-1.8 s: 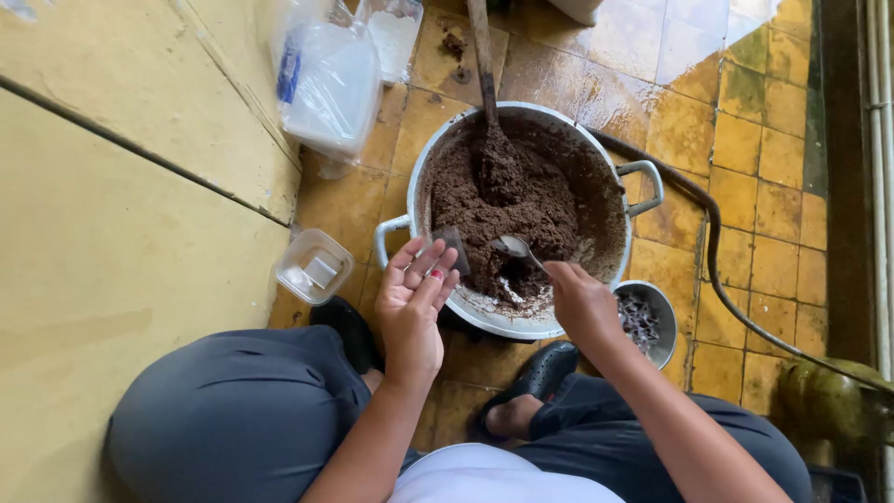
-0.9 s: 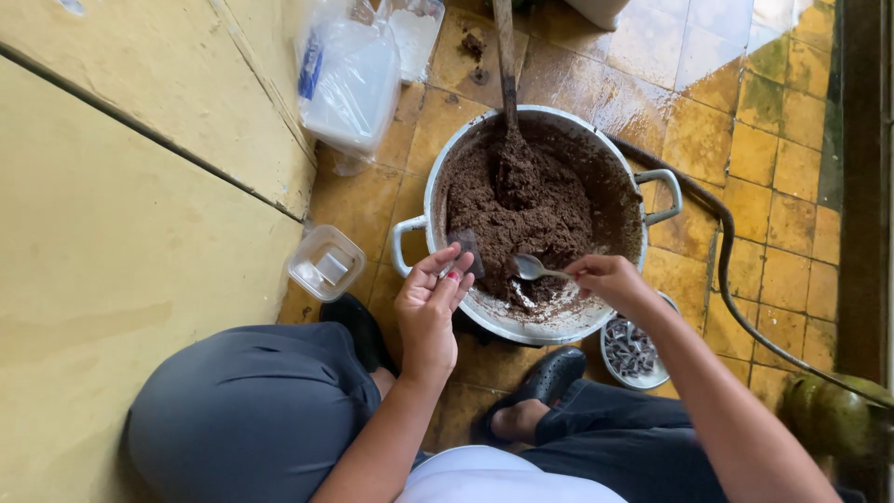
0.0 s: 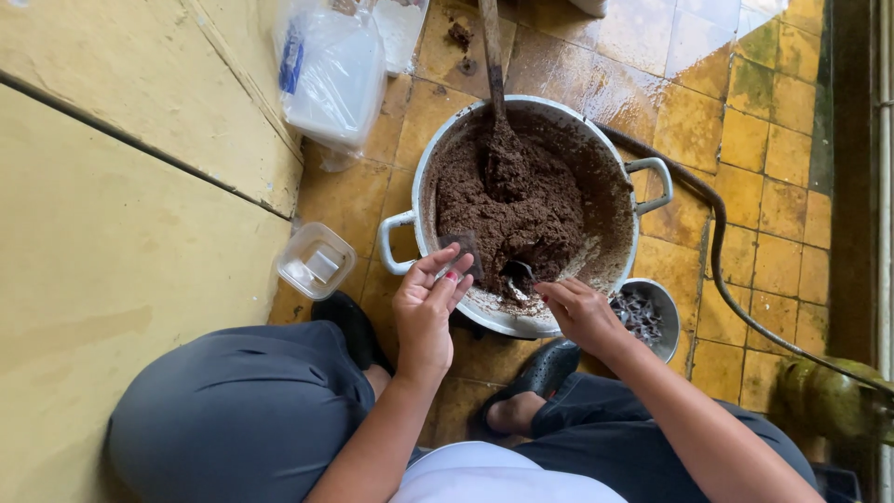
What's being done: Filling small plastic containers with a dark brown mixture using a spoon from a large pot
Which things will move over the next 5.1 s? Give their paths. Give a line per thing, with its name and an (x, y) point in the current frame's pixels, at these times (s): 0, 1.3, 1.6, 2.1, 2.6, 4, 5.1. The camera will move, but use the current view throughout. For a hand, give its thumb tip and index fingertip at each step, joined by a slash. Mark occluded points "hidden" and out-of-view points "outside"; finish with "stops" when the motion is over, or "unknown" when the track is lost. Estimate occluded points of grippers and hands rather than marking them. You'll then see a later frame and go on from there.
metal spoon: (532, 282) (575, 266) (554, 297) (500, 301) (498, 311) (629, 297) (629, 297)
small clear plastic wrapper: (460, 256) (462, 264) (480, 271) (477, 273) (471, 278) (511, 308) (526, 317)
left hand: (453, 277)/(453, 255) (464, 283)/(464, 253) (478, 290)/(470, 256) (475, 294)/(464, 258) (466, 298)/(454, 257) (495, 309)/(496, 285) (506, 325)/(517, 298)
right hand: (547, 297)/(534, 287) (642, 267)/(633, 258) (620, 312)/(608, 289) (577, 334)/(570, 306) (554, 338)/(546, 311) (528, 319)/(526, 300) (545, 322)/(526, 292)

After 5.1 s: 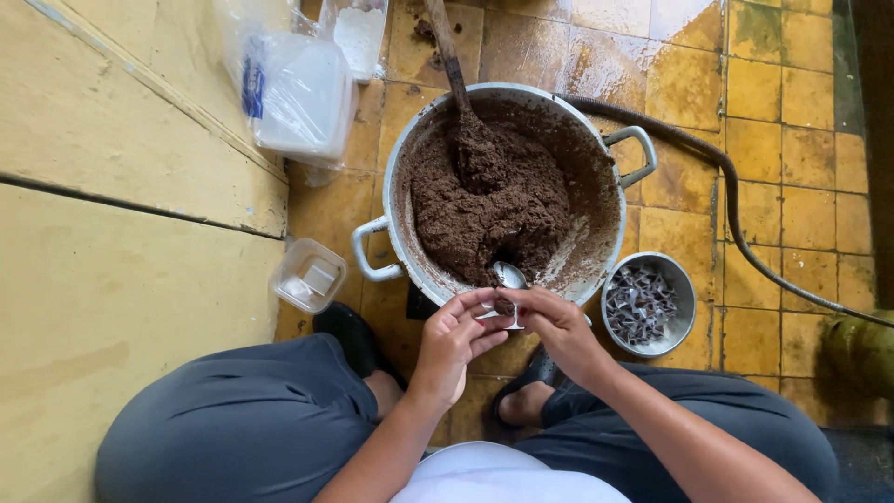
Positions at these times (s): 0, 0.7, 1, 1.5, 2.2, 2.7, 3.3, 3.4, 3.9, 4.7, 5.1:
small clear plastic wrapper: (504, 310) (506, 321) (502, 315) (499, 317) (498, 318) (504, 320) (511, 328) (510, 326) (510, 319) (503, 314) (507, 322)
left hand: (485, 321)/(494, 292) (510, 331)/(512, 294) (500, 323)/(501, 290) (499, 316)/(497, 293) (496, 322)/(496, 304) (494, 330)/(499, 309) (504, 335)/(511, 312) (506, 334)/(511, 310) (506, 324)/(509, 307) (488, 304)/(495, 288) (496, 310)/(499, 307)
right hand: (526, 313)/(501, 286) (529, 322)/(533, 300) (528, 331)/(535, 315) (519, 327)/(520, 319) (519, 326)/(522, 325) (527, 318)/(511, 287) (526, 323)/(489, 294) (525, 322)/(493, 293) (515, 310)/(541, 309) (515, 302)/(508, 299) (515, 307)/(510, 309)

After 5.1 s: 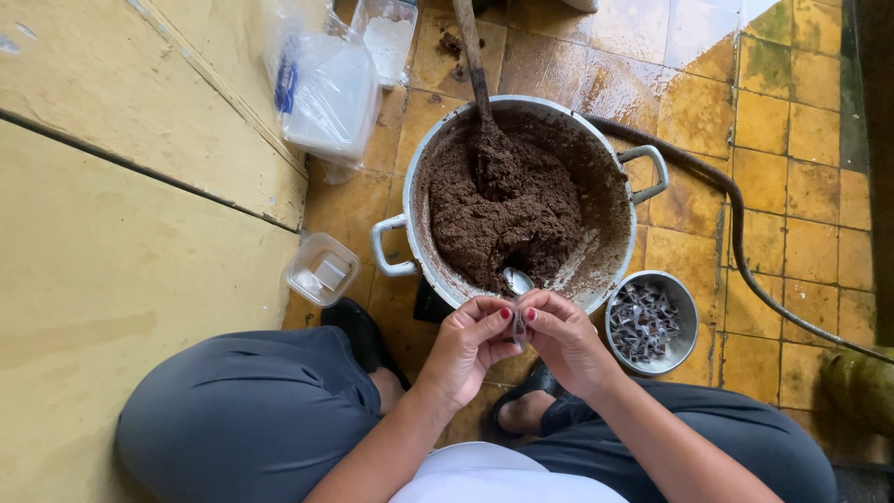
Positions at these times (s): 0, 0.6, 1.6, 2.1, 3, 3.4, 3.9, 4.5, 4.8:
small clear plastic wrapper: (517, 323) (520, 322) (509, 311) (501, 301) (466, 282) (520, 274) (512, 274) (515, 268) (513, 278)
left hand: (507, 310)/(510, 308) (510, 313)/(515, 309) (497, 307)/(502, 298) (490, 301)/(495, 290) (457, 288)/(458, 278) (509, 282)/(512, 274) (499, 265)/(480, 241) (502, 283)/(511, 253) (504, 280)/(510, 261)
right hand: (526, 309)/(520, 311) (529, 306)/(528, 314) (520, 320)/(516, 299) (514, 306)/(510, 292) (477, 287)/(473, 277) (531, 284)/(532, 281) (529, 275)/(522, 261) (537, 267)/(537, 260) (533, 277)/(529, 270)

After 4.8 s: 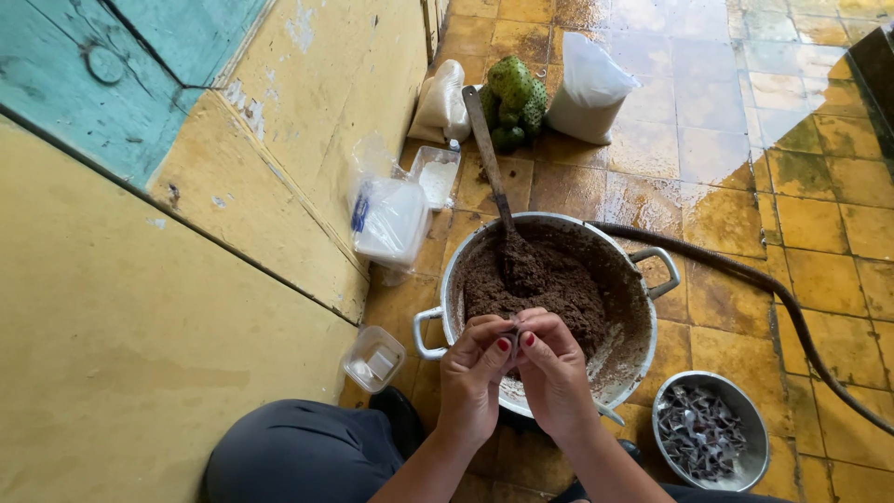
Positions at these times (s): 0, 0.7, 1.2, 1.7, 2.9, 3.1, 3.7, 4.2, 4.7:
left hand: (506, 343)/(511, 328) (504, 341)/(507, 340) (501, 343)/(502, 347) (498, 333)/(499, 326) (511, 357)/(510, 347) (513, 355)/(509, 350) (503, 343)/(509, 331) (508, 344)/(511, 335) (513, 343)/(511, 339)
right hand: (528, 340)/(525, 334) (523, 345)/(518, 341) (522, 348)/(512, 345) (524, 340)/(518, 323) (525, 352)/(522, 345) (525, 352)/(521, 348) (550, 329)/(524, 314) (521, 345)/(522, 340) (524, 343)/(522, 339)

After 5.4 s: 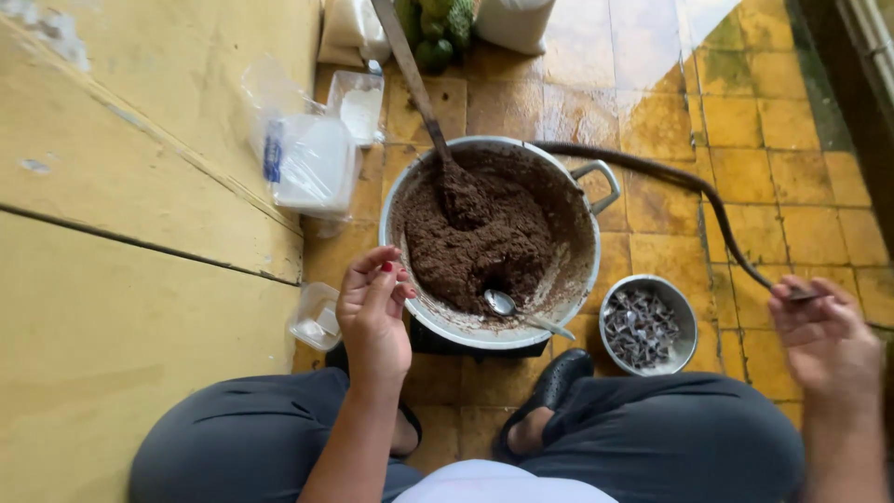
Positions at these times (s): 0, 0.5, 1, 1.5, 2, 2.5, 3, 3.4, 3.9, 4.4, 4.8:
metal spoon: (528, 316) (528, 316) (528, 316) (464, 284) (448, 295) (470, 299) (467, 291) (467, 277) (487, 276) (475, 270) (461, 289)
left hand: (391, 271)/(390, 253) (427, 298)/(430, 281) (366, 292)/(376, 277) (371, 290)/(378, 278) (367, 289)/(366, 274) (303, 280)/(294, 268) (323, 323)/(319, 316) (328, 321)/(317, 316) (331, 315)/(327, 316) (321, 311)/(329, 315) (332, 310)/(330, 314)
right hand: (829, 304)/(820, 285) (650, 322)/(656, 319) (589, 348)/(587, 324) (501, 282)/(502, 279) (508, 327)/(495, 318) (513, 312)/(505, 310) (510, 308)/(498, 306) (519, 304)/(503, 302) (543, 284)/(535, 286) (535, 282)/(527, 282) (510, 298)/(502, 297)

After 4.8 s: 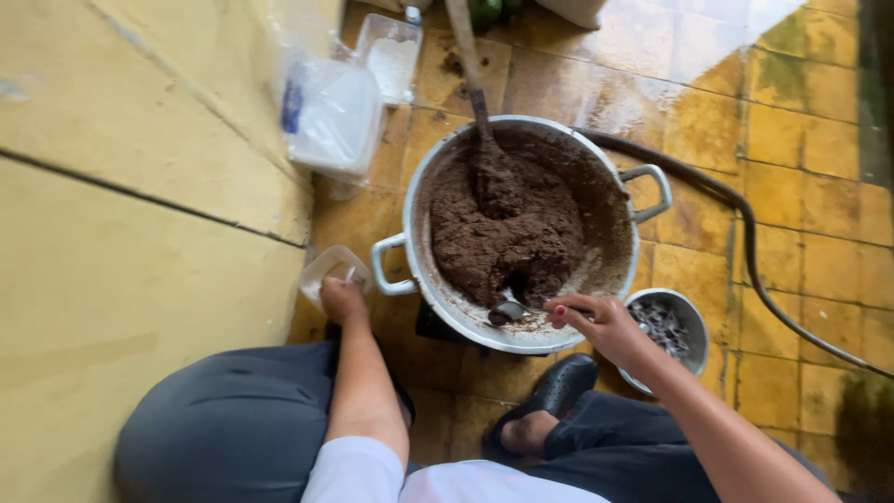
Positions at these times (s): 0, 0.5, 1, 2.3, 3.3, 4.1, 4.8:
metal spoon: (534, 310) (529, 315) (523, 309) (549, 321) (546, 294) (518, 311) (526, 324)
small clear plastic wrapper: hidden hidden hidden (394, 284) (446, 280) (479, 300) (471, 303)
left hand: (346, 281)/(344, 285) (356, 282)/(342, 278) (343, 284)/(339, 274) (389, 294)/(396, 270) (436, 296)/(438, 272) (478, 324)/(464, 278) (467, 327)/(455, 280)
right hand: (557, 310)/(546, 306) (556, 313)/(544, 310) (559, 305)/(546, 302) (590, 341)/(569, 338) (586, 321)/(567, 305) (555, 347)/(537, 330) (549, 357)/(538, 345)

